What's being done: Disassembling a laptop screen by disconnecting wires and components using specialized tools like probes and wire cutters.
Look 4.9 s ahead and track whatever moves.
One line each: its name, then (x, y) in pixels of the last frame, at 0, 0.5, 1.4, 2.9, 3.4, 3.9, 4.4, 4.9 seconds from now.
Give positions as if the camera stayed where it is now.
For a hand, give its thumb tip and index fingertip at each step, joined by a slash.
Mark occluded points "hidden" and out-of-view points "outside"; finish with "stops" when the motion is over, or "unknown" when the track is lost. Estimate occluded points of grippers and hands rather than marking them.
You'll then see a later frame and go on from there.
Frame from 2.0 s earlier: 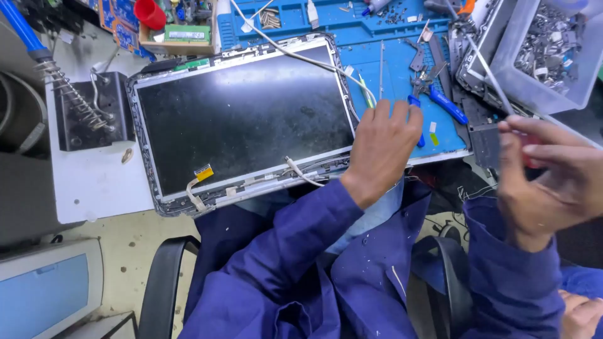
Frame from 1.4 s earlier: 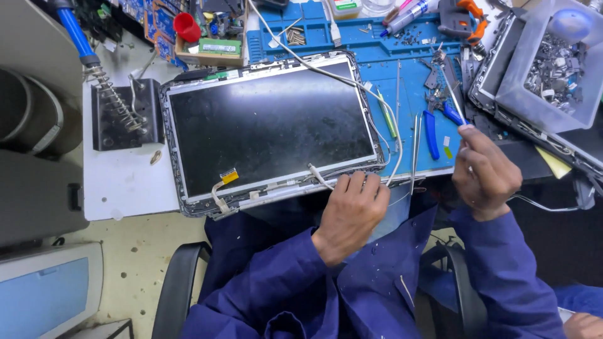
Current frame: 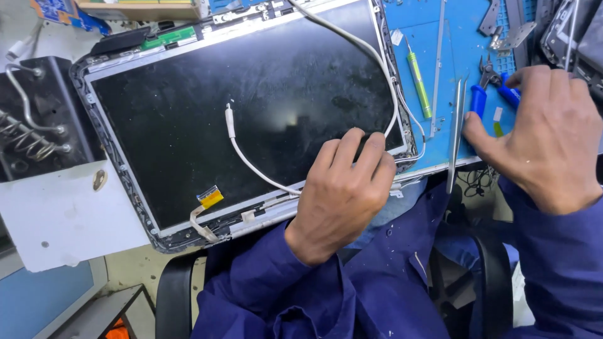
blue-handled wire cutters: (492, 90) (495, 113) (559, 166) (432, 184) (429, 185) (427, 187) (424, 191) (420, 192)
thick white cable with plug: (394, 105) (396, 96) (400, 108) (373, 78) (374, 80) stops
thin white antenna wires: (422, 151) (421, 142) (430, 153) (413, 132) stops
left hand: (375, 150)/(376, 169) (389, 148)/(386, 160) (398, 141)/(401, 158) (372, 141)/(375, 145) stops
right hand: (474, 111)/(519, 87) (483, 131)/(499, 87) (599, 229)/(527, 142) (410, 201)/(427, 159) (408, 198)/(429, 161) (409, 203)/(428, 163) (412, 206)/(428, 169) (403, 206)/(424, 173)

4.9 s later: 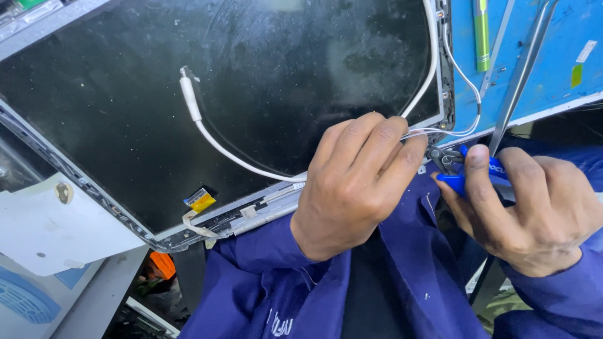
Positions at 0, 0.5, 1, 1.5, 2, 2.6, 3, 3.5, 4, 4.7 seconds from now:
blue-handled wire cutters: (460, 168) (477, 170) outside (589, 27) stops
metal tweezers: (523, 73) (523, 73) (523, 73) (517, 83) (576, 104) (550, 187) (543, 183) (538, 174) (541, 181) (552, 175)
thick white cable with plug: (434, 57) (437, 56) (449, 59) (456, 55) (448, 60) (435, 53) (430, 55) (427, 56) (423, 44) (421, 52)
thin white antenna wires: (476, 125) (480, 125) (492, 132) (500, 137) (493, 137) (481, 137) (473, 139) (470, 137) (467, 137) (464, 137)
left hand: (407, 131)/(416, 141) (409, 131)/(416, 144) (423, 143)/(429, 147) (416, 149)/(435, 151) (401, 153)/(427, 155) (399, 152)/(414, 150) (406, 148)/(409, 154) (408, 142)/(407, 152) (403, 143)/(400, 155) (400, 139)/(398, 157)
right hand: (437, 187)/(473, 150) (454, 186)/(489, 139) outside (535, 104)/(575, 94) (601, 129)/(601, 119) outside/(558, 176) (502, 187)/(491, 165) (471, 173)/(479, 151) (461, 172)/(470, 153) (475, 162)/(484, 150)

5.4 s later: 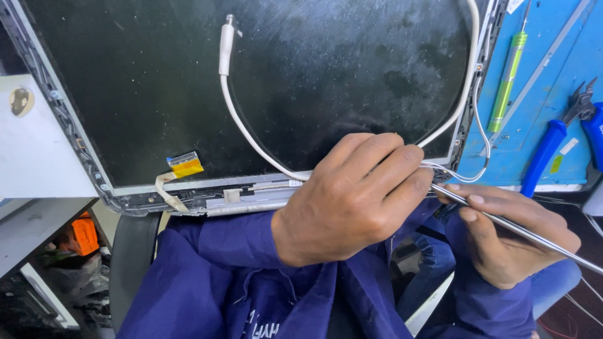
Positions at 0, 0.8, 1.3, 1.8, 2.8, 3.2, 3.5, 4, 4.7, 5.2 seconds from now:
metal tweezers: (520, 231) (515, 230) (512, 231) (513, 231) outside outside outside (565, 257) (560, 270) (564, 290)
thick white cable with plug: (467, 87) (465, 89) (463, 89) (463, 89) (522, 133) (545, 140) (541, 162) (534, 157) (522, 158) (526, 170)
thin white antenna wires: (482, 173) (480, 175) (477, 175) (476, 177) (510, 199) hidden hidden hidden hidden hidden
left hand: (419, 157)/(410, 178) (420, 160)/(412, 177) (419, 162)/(410, 178) (418, 161)/(411, 178) (444, 203)/(462, 200) (452, 192)/(458, 184) (453, 205)/(455, 197) (446, 202)/(449, 193) (440, 201)/(444, 192) (444, 212)/(451, 207)
right hand: (461, 205)/(472, 194) (455, 211)/(469, 197) (458, 212)/(467, 201) (461, 208)/(469, 203) (576, 206)/(589, 199) (595, 293)/(601, 280) (558, 268)/(539, 263) (515, 253)/(500, 243) (505, 266)/(495, 258) (508, 287)/(501, 279)

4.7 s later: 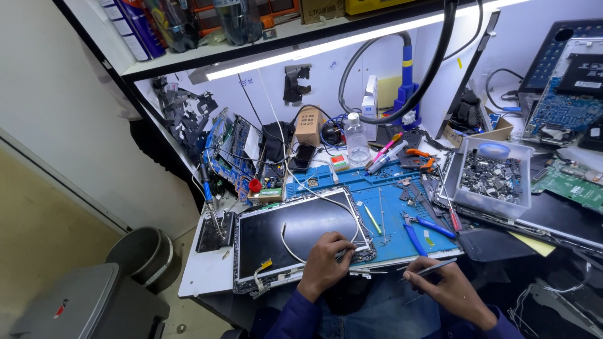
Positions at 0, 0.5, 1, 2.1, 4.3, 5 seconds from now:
metal tweezers: (431, 269) (433, 273) (444, 283) (433, 278) outside (470, 192)
thick white cable with plug: (357, 224) (358, 225) (360, 226) (352, 218) hidden (343, 224)
right hand: (406, 277)/(406, 280) (407, 280)/(408, 283) (416, 288)/(417, 292) (404, 286)/(405, 287) outside unknown

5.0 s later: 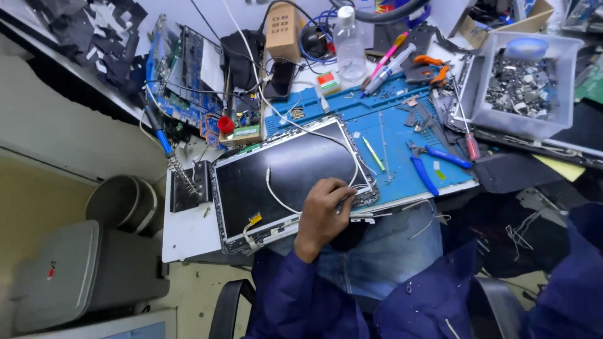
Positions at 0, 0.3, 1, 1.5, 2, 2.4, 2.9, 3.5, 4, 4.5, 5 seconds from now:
blue-handled wire cutters: (425, 158) (425, 158) (425, 158) (425, 158) (434, 151) (439, 153) (486, 198) (400, 224) (391, 219) stops
metal tweezers: (553, 115) (447, 89) (393, 142) (376, 127) (368, 145) stops
thick white cable with plug: (355, 163) (353, 157) (349, 142) (348, 139) (350, 141) (352, 142) (344, 144) stops
thin white antenna wires: hidden hidden (365, 165) (361, 157) (364, 160) (367, 161) (356, 160) stops
left hand: (353, 196)/(354, 192) (352, 190)/(355, 187) (341, 178)/(349, 175) (340, 169)/(347, 166) (341, 173)/(348, 168) (342, 175)/(350, 168) (335, 172)/(343, 169) (334, 166)/(341, 168) (331, 166)/(341, 168) stops

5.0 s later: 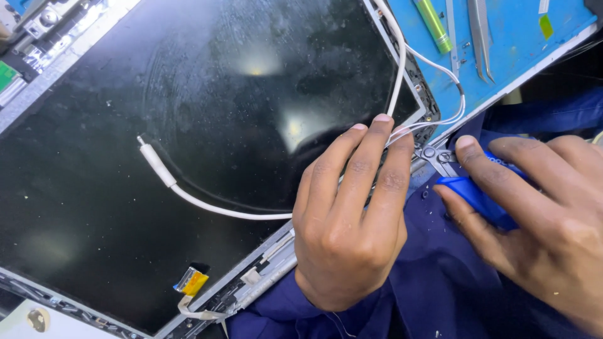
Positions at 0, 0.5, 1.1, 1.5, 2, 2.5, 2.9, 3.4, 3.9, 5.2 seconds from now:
blue-handled wire cutters: (456, 171) (461, 171) (470, 159) (461, 163) (460, 167) (460, 167) (459, 171) (480, 178) (460, 178) (489, 177)
thick white cable with plug: (402, 55) (408, 57) (404, 52) (405, 51) (409, 47) (410, 48) (411, 51) (407, 48) (410, 52) (417, 54)
thin white antenna wires: (461, 114) (465, 117) (462, 113) (464, 111) (469, 108) (469, 109) (470, 113) (467, 110) (469, 112) (476, 114)
right hand: (443, 185)/(463, 144) (448, 186)/(473, 141) (453, 184)/(479, 119) (446, 188)/(471, 130) (441, 185)/(468, 143) (445, 188)/(470, 144) (444, 189)/(469, 151) (462, 198)/(493, 151) (446, 190)/(469, 152) (463, 188)/(501, 149)

